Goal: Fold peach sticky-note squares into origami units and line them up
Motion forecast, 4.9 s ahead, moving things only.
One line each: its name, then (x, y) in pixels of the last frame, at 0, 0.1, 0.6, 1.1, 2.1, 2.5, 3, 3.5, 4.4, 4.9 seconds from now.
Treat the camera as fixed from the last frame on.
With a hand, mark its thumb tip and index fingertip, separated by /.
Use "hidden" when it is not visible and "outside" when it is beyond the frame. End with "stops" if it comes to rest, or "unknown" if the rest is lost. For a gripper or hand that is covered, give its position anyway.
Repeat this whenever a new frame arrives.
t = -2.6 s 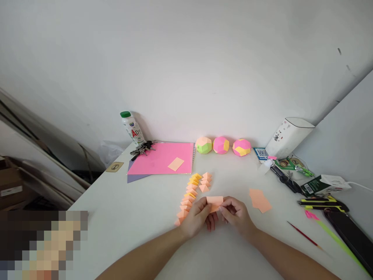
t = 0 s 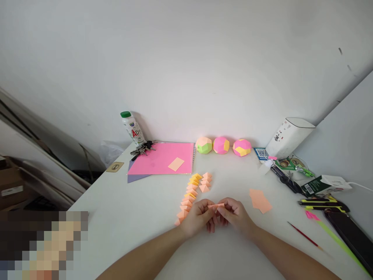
left hand: (218, 204)/(216, 212) (218, 204)/(216, 212) (218, 205)/(216, 213) (218, 206)/(216, 213) (219, 209)/(215, 215) (218, 211)/(215, 216) (217, 214)/(215, 218) (217, 221)/(216, 220) (219, 216)/(214, 217) (216, 217)/(212, 217)
right hand: (219, 207)/(217, 210) (219, 207)/(217, 210) (220, 206)/(218, 210) (219, 206)/(218, 211) (219, 207)/(219, 212) (219, 208)/(219, 213) (219, 210)/(220, 214) (217, 217)/(221, 221) (218, 212)/(220, 216) (221, 208)/(220, 214)

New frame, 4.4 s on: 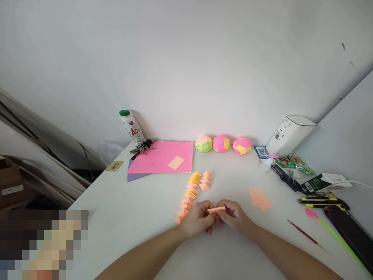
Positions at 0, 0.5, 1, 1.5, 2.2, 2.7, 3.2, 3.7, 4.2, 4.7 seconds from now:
peach sticky-note square: (217, 209) (220, 205) (220, 203) (216, 201) (218, 204) (218, 212) (217, 214) (219, 216) (218, 214) (219, 212)
left hand: (219, 214)/(214, 216) (216, 215)/(212, 216) (216, 205)/(208, 207) (213, 200)/(205, 202) (217, 205)/(220, 210) (214, 201)/(206, 218) (217, 204)/(214, 212) (216, 204)/(212, 203) (216, 205)/(217, 204) (219, 208)/(222, 206)
right hand: (218, 211)/(220, 215) (221, 207)/(220, 213) (221, 204)/(221, 211) (222, 212)/(226, 207) (221, 204)/(219, 205) (220, 204)/(220, 210) (218, 207)/(222, 212) (219, 205)/(224, 213) (218, 208)/(222, 216) (219, 206)/(221, 211)

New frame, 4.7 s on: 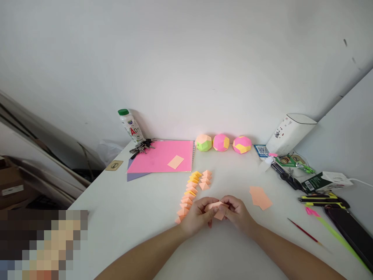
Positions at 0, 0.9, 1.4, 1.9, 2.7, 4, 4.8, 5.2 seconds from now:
left hand: (219, 207)/(222, 205) (218, 205)/(222, 212) (219, 205)/(223, 213) (217, 204)/(223, 203) (218, 205)/(223, 210) (217, 205)/(218, 211) (218, 204)/(216, 203) (216, 202)/(211, 208)
right hand: (219, 205)/(221, 209) (219, 204)/(221, 207) (220, 204)/(218, 204) (220, 203)/(218, 203) (219, 203)/(221, 207) (223, 199)/(223, 209) (220, 204)/(215, 204) (220, 204)/(214, 203)

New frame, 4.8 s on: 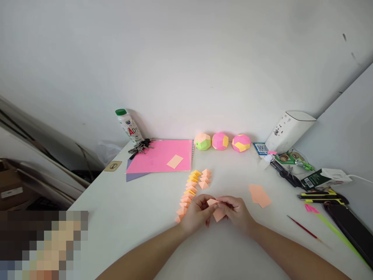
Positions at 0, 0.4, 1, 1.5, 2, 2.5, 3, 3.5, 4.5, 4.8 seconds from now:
left hand: (218, 203)/(216, 202) (215, 200)/(211, 206) (216, 200)/(211, 202) (215, 199)/(211, 205) (215, 201)/(210, 205) (210, 196)/(206, 201) (216, 207)/(211, 209) (216, 205)/(212, 206) (211, 201)/(207, 205) (215, 204)/(211, 207)
right hand: (219, 203)/(214, 202) (219, 203)/(213, 202) (218, 204)/(214, 208) (218, 204)/(214, 207) (218, 205)/(216, 210) (218, 204)/(216, 208) (217, 207)/(215, 213) (218, 207)/(218, 212) (221, 201)/(223, 203) (219, 206)/(222, 210)

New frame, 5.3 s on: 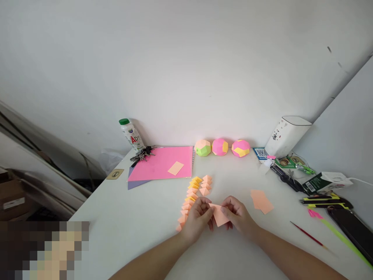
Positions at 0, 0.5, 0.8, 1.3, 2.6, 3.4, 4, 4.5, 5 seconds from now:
left hand: (214, 205)/(209, 204) (212, 204)/(206, 207) (212, 207)/(209, 205) (212, 207)/(213, 203) (216, 210)/(220, 212) (216, 212)/(220, 216) (216, 213)/(218, 218) (216, 212)/(219, 219) (218, 211)/(219, 214)
right hand: (222, 206)/(224, 210) (222, 205)/(221, 208) (219, 209)/(218, 208) (218, 214)/(221, 215) (220, 209)/(222, 210) (221, 208)/(222, 211) (222, 207)/(224, 210) stops

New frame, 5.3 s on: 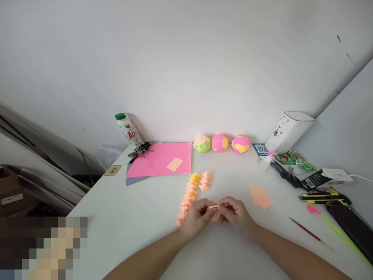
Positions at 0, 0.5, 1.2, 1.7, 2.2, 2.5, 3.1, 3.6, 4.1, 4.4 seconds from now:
left hand: (217, 207)/(218, 211) (216, 207)/(215, 213) (213, 209)/(210, 213) (214, 209)/(211, 212) (212, 207)/(208, 211) (215, 211)/(211, 214) (215, 209)/(209, 213) (212, 201)/(206, 207) (208, 197)/(210, 204) (210, 200)/(213, 200)
right hand: (219, 207)/(218, 209) (219, 206)/(218, 210) (218, 209)/(218, 213) (219, 208)/(220, 212) (222, 203)/(222, 206) (218, 209)/(219, 215) (221, 209)/(224, 211) (226, 196)/(229, 201) (221, 203)/(222, 206) (219, 204)/(219, 200)

